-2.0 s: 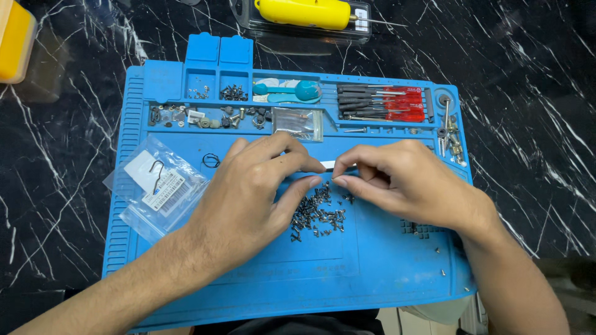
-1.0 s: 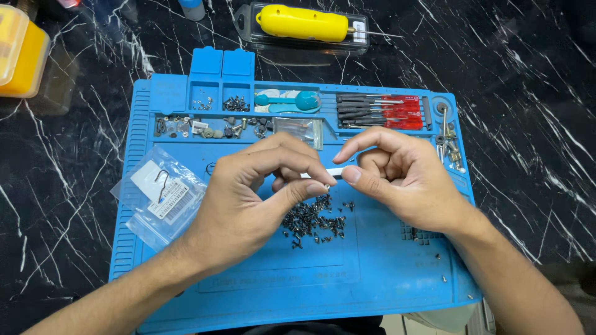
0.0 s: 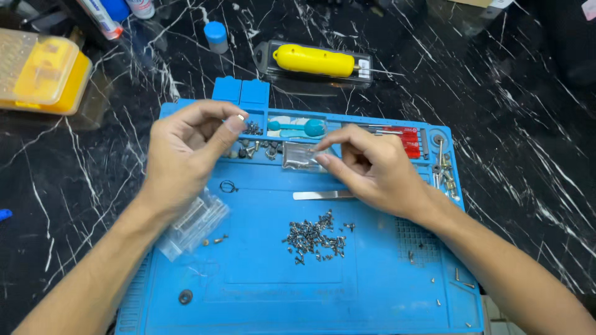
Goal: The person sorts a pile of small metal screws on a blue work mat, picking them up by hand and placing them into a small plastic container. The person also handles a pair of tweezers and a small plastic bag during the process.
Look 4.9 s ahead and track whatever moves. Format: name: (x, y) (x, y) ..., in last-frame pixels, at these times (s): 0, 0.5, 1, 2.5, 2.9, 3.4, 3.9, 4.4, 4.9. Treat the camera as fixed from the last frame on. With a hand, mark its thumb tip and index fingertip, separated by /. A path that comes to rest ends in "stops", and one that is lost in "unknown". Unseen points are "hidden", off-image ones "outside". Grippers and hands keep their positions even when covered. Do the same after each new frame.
tiny metal screw: (244, 119) (260, 144) (259, 153) hidden hidden hidden hidden hidden hidden
tiny dark screw: hidden hidden hidden hidden (328, 209) (331, 195) (318, 209) (316, 205) (319, 203)
left hand: (241, 124)/(244, 116) (254, 150)/(260, 144) (253, 156)/(268, 155) (240, 119)/(246, 113) (308, 209)/(314, 196) (311, 206)/(306, 199) (294, 221)/(306, 209) (313, 208)/(305, 200) (311, 207)/(295, 203)
right hand: (321, 161)/(320, 150) (348, 164)/(355, 150) (345, 171)/(355, 156) (331, 178)/(334, 166) (331, 211)/(331, 209) (337, 194)/(333, 192) (318, 212)/(317, 223) (323, 207)/(311, 219) (324, 201)/(318, 212)

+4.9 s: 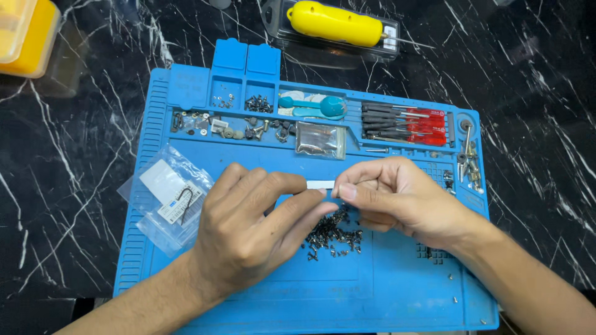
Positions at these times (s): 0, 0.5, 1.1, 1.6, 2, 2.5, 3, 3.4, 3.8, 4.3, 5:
small dark metal screw: hidden hidden hidden (343, 206) (340, 202) (403, 101) (411, 88) (412, 92) (402, 111) (388, 122) hidden
left hand: (335, 201)/(317, 196) (300, 170)/(281, 187) stops
right hand: (343, 192)/(335, 202) (260, 93)/(255, 86) (347, 207)/(339, 204) (349, 208)/(340, 207) (346, 205)/(341, 201) (405, 110)/(397, 110) (415, 90)/(405, 94) (416, 91)/(405, 99) (408, 114)/(395, 115) (393, 125)/(386, 120) (263, 93)/(267, 93)

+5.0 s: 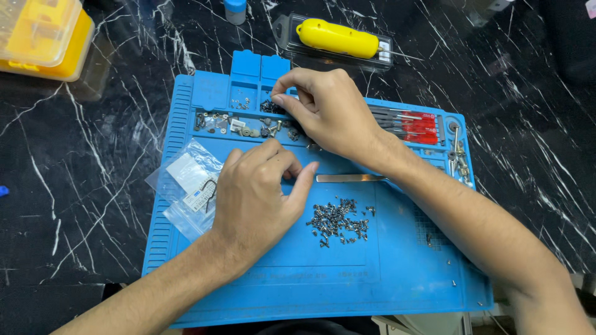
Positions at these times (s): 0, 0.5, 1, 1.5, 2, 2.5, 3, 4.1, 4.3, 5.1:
small wide-headed screw: hidden hidden hidden hidden (346, 188) (312, 123) (274, 97) (363, 134) (376, 143) hidden
left hand: (312, 165)/(295, 181) (313, 165)/(295, 182) (312, 164)/(296, 180) (313, 164)/(296, 181) (313, 164)/(297, 181) (312, 162)/(295, 181) (312, 165)/(294, 181) (324, 163)/(301, 175) (330, 164)/(307, 168) outside
right hand: (275, 99)/(279, 99) (309, 91)/(308, 92) (348, 159)/(343, 157) (350, 188)/(340, 182) (354, 193)/(343, 185) (318, 126)/(316, 124) (280, 96)/(283, 91) (367, 135)/(360, 153) (382, 147)/(370, 162) outside

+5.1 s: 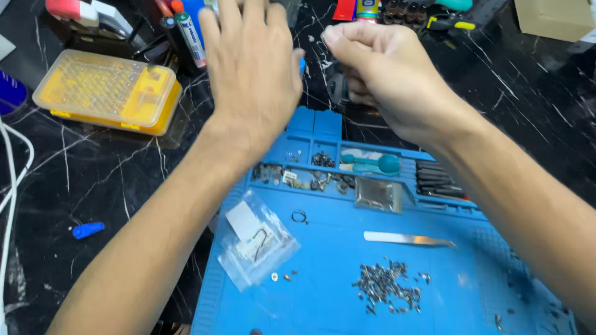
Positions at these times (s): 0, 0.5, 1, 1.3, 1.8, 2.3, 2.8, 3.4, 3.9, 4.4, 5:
small clear plastic container with hinged lid: hidden outside outside (281, 39) (355, 172) (344, 222) (334, 214) (338, 212) (327, 208) (326, 208) (327, 226)
left hand: (296, 50)/(278, 19) (253, 25)/(246, 17) (250, 31)/(245, 29) (259, 11)/(257, 7) (340, 179)/(336, 140) (334, 236)/(345, 193) (332, 222)/(327, 207) (321, 219)/(332, 205) (320, 186)/(322, 174) (316, 183)/(320, 172) (318, 201)/(319, 182)
right hand: (325, 35)/(332, 55) outside outside/(262, 2) outside (376, 171)/(370, 169) (370, 244)/(367, 244) (373, 252)/(366, 253) (368, 249)/(356, 241) (355, 221)/(351, 220) (347, 197)/(343, 195) (432, 246)/(422, 241)

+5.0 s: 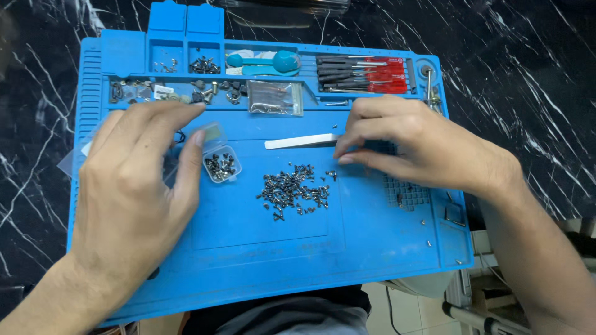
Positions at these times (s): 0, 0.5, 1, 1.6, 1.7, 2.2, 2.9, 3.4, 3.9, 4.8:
small wide-headed screw: (332, 174) (330, 175) (327, 176) (361, 129) (357, 129) (224, 167) hidden hidden hidden hidden
small black screw: hidden hidden hidden hidden hidden hidden hidden hidden (303, 177) (365, 132)
left hand: (202, 133)/(197, 107) (209, 144)/(233, 130) (184, 129)/(208, 125) (194, 132)/(209, 124) (196, 133)/(208, 124) (187, 133)/(204, 121) (207, 134)/(197, 133) (207, 135)/(198, 134) (209, 137)/(200, 132) (209, 140)/(202, 133)
right hand: (345, 163)/(335, 158) (335, 177)/(332, 170) (335, 178)/(332, 176) (360, 128)/(362, 140) (355, 127)/(356, 142) (233, 162)/(236, 155) (319, 144)/(316, 142) (312, 181)/(307, 178) (309, 177)/(308, 177) (367, 130)/(374, 138)

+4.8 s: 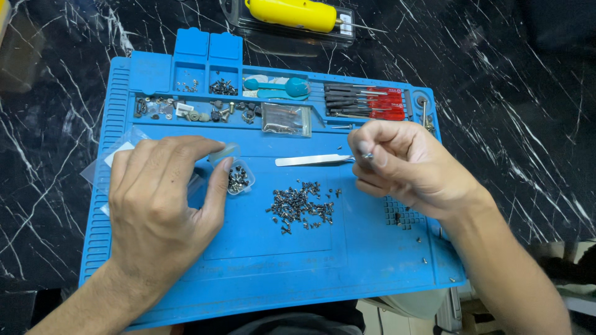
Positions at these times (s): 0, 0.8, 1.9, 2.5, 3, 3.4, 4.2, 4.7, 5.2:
small black screw: (368, 155) (308, 197) (296, 203) (330, 205) (327, 205) (317, 212) (239, 172) hidden hidden
left hand: (225, 156)/(220, 149) (288, 203)/(297, 200) (277, 200)/(289, 198) (292, 205)/(281, 201) (292, 209)/(282, 205) (292, 214)/(283, 214) (223, 158)/(218, 155) (250, 187)/(251, 193) (260, 197)/(257, 198)
right hand: (371, 154)/(375, 161) (310, 203)/(307, 208) (300, 208)/(296, 201) (331, 208)/(328, 204) (329, 205)/(324, 205) (320, 210)/(317, 211) (248, 172)/(237, 162) (278, 190)/(265, 185) (290, 183)/(270, 193)

